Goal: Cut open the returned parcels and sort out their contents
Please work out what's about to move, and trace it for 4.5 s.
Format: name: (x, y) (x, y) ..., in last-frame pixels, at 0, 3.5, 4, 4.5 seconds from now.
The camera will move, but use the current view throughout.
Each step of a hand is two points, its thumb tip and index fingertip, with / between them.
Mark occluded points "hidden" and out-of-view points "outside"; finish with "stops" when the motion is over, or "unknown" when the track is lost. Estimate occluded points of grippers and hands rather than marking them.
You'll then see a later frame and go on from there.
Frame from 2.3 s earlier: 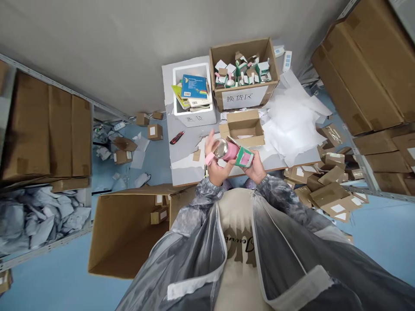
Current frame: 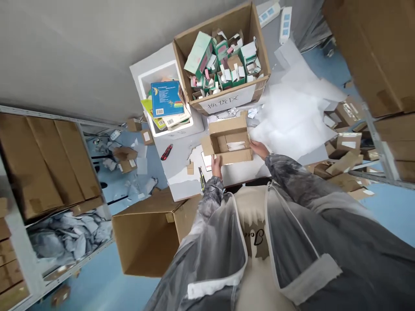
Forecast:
taped cardboard parcel with white labels: hidden (190, 190) (176, 210) (142, 244)

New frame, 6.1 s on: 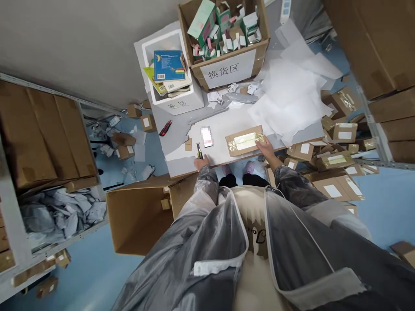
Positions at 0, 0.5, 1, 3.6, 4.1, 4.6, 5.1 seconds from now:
yellow and black utility knife: (199, 152) (198, 159) (249, 136) (248, 138) (248, 137) (223, 150) (204, 156)
left hand: (208, 150)/(206, 154) (201, 150)/(202, 153) (252, 141)/(248, 136) (242, 145)/(243, 139) (240, 145)/(247, 136) (222, 156)/(229, 146) (206, 159)/(205, 153)

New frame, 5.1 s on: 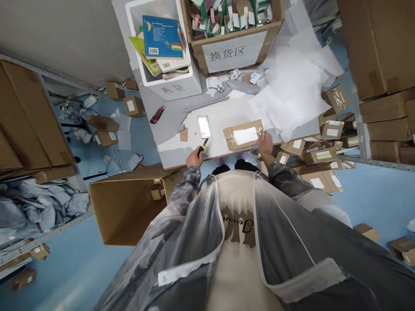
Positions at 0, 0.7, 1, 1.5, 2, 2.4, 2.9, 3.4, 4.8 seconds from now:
taped cardboard parcel with white labels: (244, 136) (241, 137) (243, 137) (243, 136) (242, 137) (242, 136) (238, 135) stops
left hand: (203, 151)/(202, 145) (221, 139)/(218, 129) (231, 139)/(229, 126) (234, 137)/(233, 125) (234, 140)/(242, 125) (239, 136)/(242, 125) (238, 123)/(239, 120) (240, 120)/(242, 118) (231, 124)/(225, 124)
right hand: (263, 132)/(261, 131) (249, 133)/(258, 114) (252, 135)/(259, 118) (248, 131)/(256, 118) (251, 128)/(256, 119) (248, 132)/(255, 119) (238, 141)/(236, 135) (236, 139)/(234, 131) (243, 142)/(242, 147)

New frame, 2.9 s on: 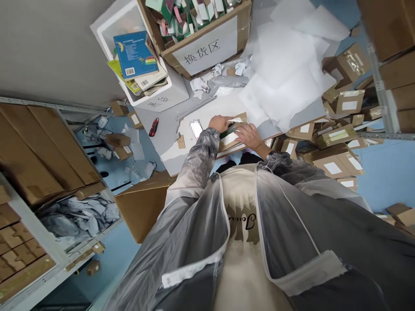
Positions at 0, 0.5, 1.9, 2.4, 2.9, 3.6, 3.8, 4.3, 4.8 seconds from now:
taped cardboard parcel with white labels: (233, 134) (229, 132) (231, 131) (235, 134) (234, 133) (232, 138) (230, 133) (232, 138) (224, 131)
left hand: (230, 122)/(231, 118) (231, 118)/(235, 115) (225, 123)/(219, 123) (230, 127)/(225, 124) unknown
right hand: (234, 140)/(231, 134) (232, 138)/(229, 130) (239, 140)/(239, 145) unknown

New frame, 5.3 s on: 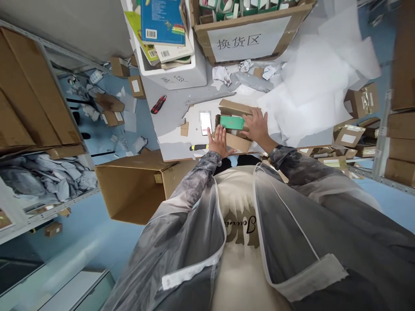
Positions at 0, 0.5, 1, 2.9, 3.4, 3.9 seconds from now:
taped cardboard parcel with white labels: (236, 127) (239, 132) (238, 121) (231, 94) stops
green product box: (232, 123) (237, 126) (239, 121) (225, 137) (207, 132) (217, 134)
light green bottle with steel lid: hidden hidden hidden hidden (251, 132) (284, 127)
left hand: (236, 146)/(228, 128) (242, 132)/(237, 122) (235, 129)/(236, 117) (241, 148)/(225, 126) (207, 132)/(209, 124) (220, 128)/(221, 128)
right hand: (242, 131)/(244, 115) (249, 116)/(248, 109) (242, 133)/(245, 132) (242, 129)/(238, 131) (259, 116)/(249, 123) (288, 117)/(289, 111)

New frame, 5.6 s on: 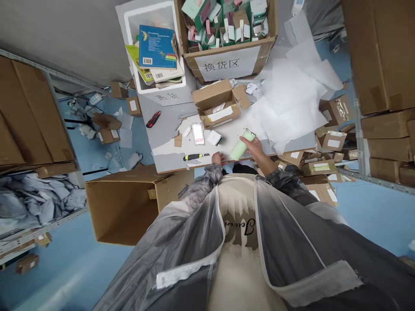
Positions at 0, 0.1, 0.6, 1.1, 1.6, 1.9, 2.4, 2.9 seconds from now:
green product box: (215, 139) (215, 139) (215, 139) (218, 133) (219, 142) (222, 144) (215, 160) (215, 165)
light green bottle with steel lid: (242, 145) (239, 146) (229, 145) (205, 152) (197, 146) (189, 144) (187, 138) (198, 138)
left hand: (226, 150)/(225, 149) (232, 151)/(229, 147) (235, 149)/(231, 139) (207, 151)/(207, 148) (207, 147)/(193, 135) (200, 146)/(189, 132) (190, 141)/(186, 126) (202, 137)/(199, 136)
right hand: (238, 137)/(244, 137) (234, 139)/(240, 137) (229, 152)/(228, 136) (214, 146)/(222, 129) (217, 150)/(218, 137) (219, 153)/(219, 137) (210, 163)/(211, 149) (212, 181)/(215, 168)

